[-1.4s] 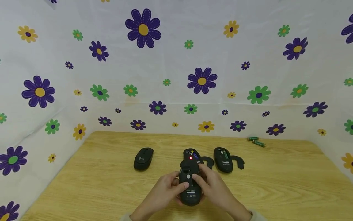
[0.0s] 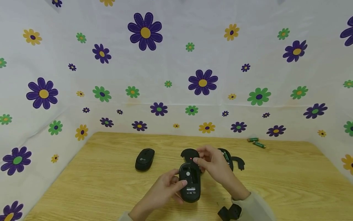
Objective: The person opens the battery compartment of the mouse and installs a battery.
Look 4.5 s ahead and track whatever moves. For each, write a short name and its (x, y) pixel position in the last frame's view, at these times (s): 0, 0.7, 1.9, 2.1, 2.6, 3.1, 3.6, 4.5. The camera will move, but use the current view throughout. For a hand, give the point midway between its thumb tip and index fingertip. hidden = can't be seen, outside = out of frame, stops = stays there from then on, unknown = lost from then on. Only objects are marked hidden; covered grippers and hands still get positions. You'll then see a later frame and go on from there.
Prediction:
black mouse with round white sticker: (190, 182) (186, 181) (172, 172) (173, 172) stops
curved black battery cover: (191, 153) (190, 144) hidden hidden hidden hidden hidden hidden
left hand: (188, 173) (184, 172) (171, 165) (171, 166) (173, 167) stops
right hand: (195, 153) (192, 142) (187, 152) (200, 149) (222, 146) (238, 145) (251, 144) (264, 140)

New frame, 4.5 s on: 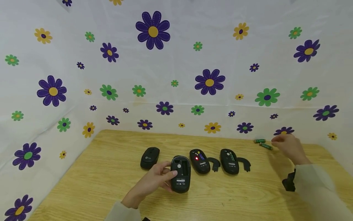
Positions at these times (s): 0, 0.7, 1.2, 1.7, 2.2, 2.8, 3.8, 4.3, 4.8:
black mouse with round white sticker: (180, 174) (181, 174) (181, 175) (182, 176) (183, 176) (184, 178) (186, 180) (188, 182) (189, 183)
green AA battery: (266, 146) (265, 146) (264, 147) (262, 143) (257, 149) (246, 153) (233, 157) (226, 158) (220, 161)
left hand: (179, 167) (180, 168) (180, 168) (181, 169) (182, 169) (183, 170) (185, 172) (186, 173) (187, 174)
right hand: (271, 142) (268, 144) (265, 146) (263, 143) (257, 148) (245, 152) (234, 153) (228, 152) (224, 156)

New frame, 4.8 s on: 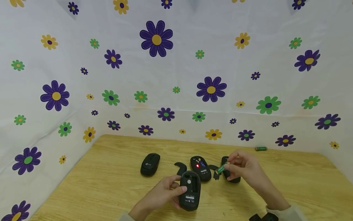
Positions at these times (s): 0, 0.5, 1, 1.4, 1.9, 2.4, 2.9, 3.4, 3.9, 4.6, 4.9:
green AA battery: (222, 168) (210, 176) (201, 179) (197, 182) (196, 184) (197, 183) (199, 185) stops
right hand: (226, 163) (212, 167) (201, 170) (197, 173) (193, 176) (194, 170) (194, 172) stops

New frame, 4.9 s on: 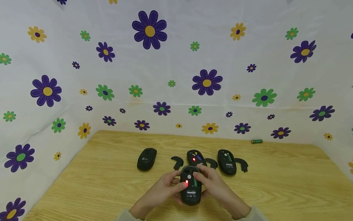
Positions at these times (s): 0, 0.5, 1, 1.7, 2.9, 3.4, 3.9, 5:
black mouse with round white sticker: (191, 185) (188, 180) (168, 171) (167, 162) (171, 158) stops
green AA battery: (195, 181) (191, 174) (170, 164) (170, 158) (171, 155) stops
left hand: (189, 175) (182, 170) (164, 164) (162, 159) (141, 150) (141, 153) (143, 152) (143, 161)
right hand: (191, 169) (190, 165) (177, 172) (173, 165) (157, 166) (153, 162) (151, 159) (150, 162)

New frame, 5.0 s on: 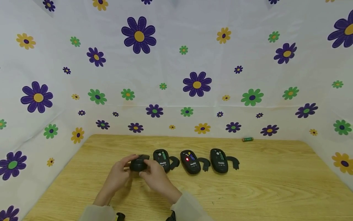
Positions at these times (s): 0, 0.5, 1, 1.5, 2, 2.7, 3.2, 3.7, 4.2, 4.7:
black mouse with white logo: (139, 163) (144, 163) (155, 164) (165, 171) (174, 176) (193, 187) (200, 191) (198, 193) stops
curved black battery cover: hidden hidden hidden (166, 160) (175, 162) (195, 172) (202, 175) stops
left hand: (137, 162) (144, 161) (155, 161) (164, 163) (174, 168) (191, 178) (198, 182) stops
right hand: (144, 164) (152, 162) (162, 160) (169, 163) (179, 167) (197, 173) (202, 177) (200, 178) stops

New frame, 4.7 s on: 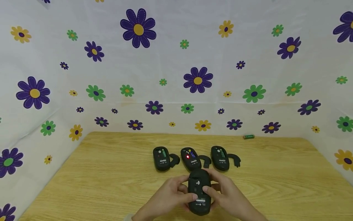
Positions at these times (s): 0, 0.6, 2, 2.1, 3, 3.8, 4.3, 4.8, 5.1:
black mouse with white logo: (200, 193) (200, 194) (194, 185) (194, 185) (194, 186) stops
curved black battery cover: (202, 174) (203, 176) (225, 188) stops
left hand: (197, 182) (197, 182) (191, 175) (191, 176) stops
right hand: (201, 177) (204, 173) (226, 183) (226, 183) (245, 159) (251, 145) (252, 143) (251, 137) (248, 138)

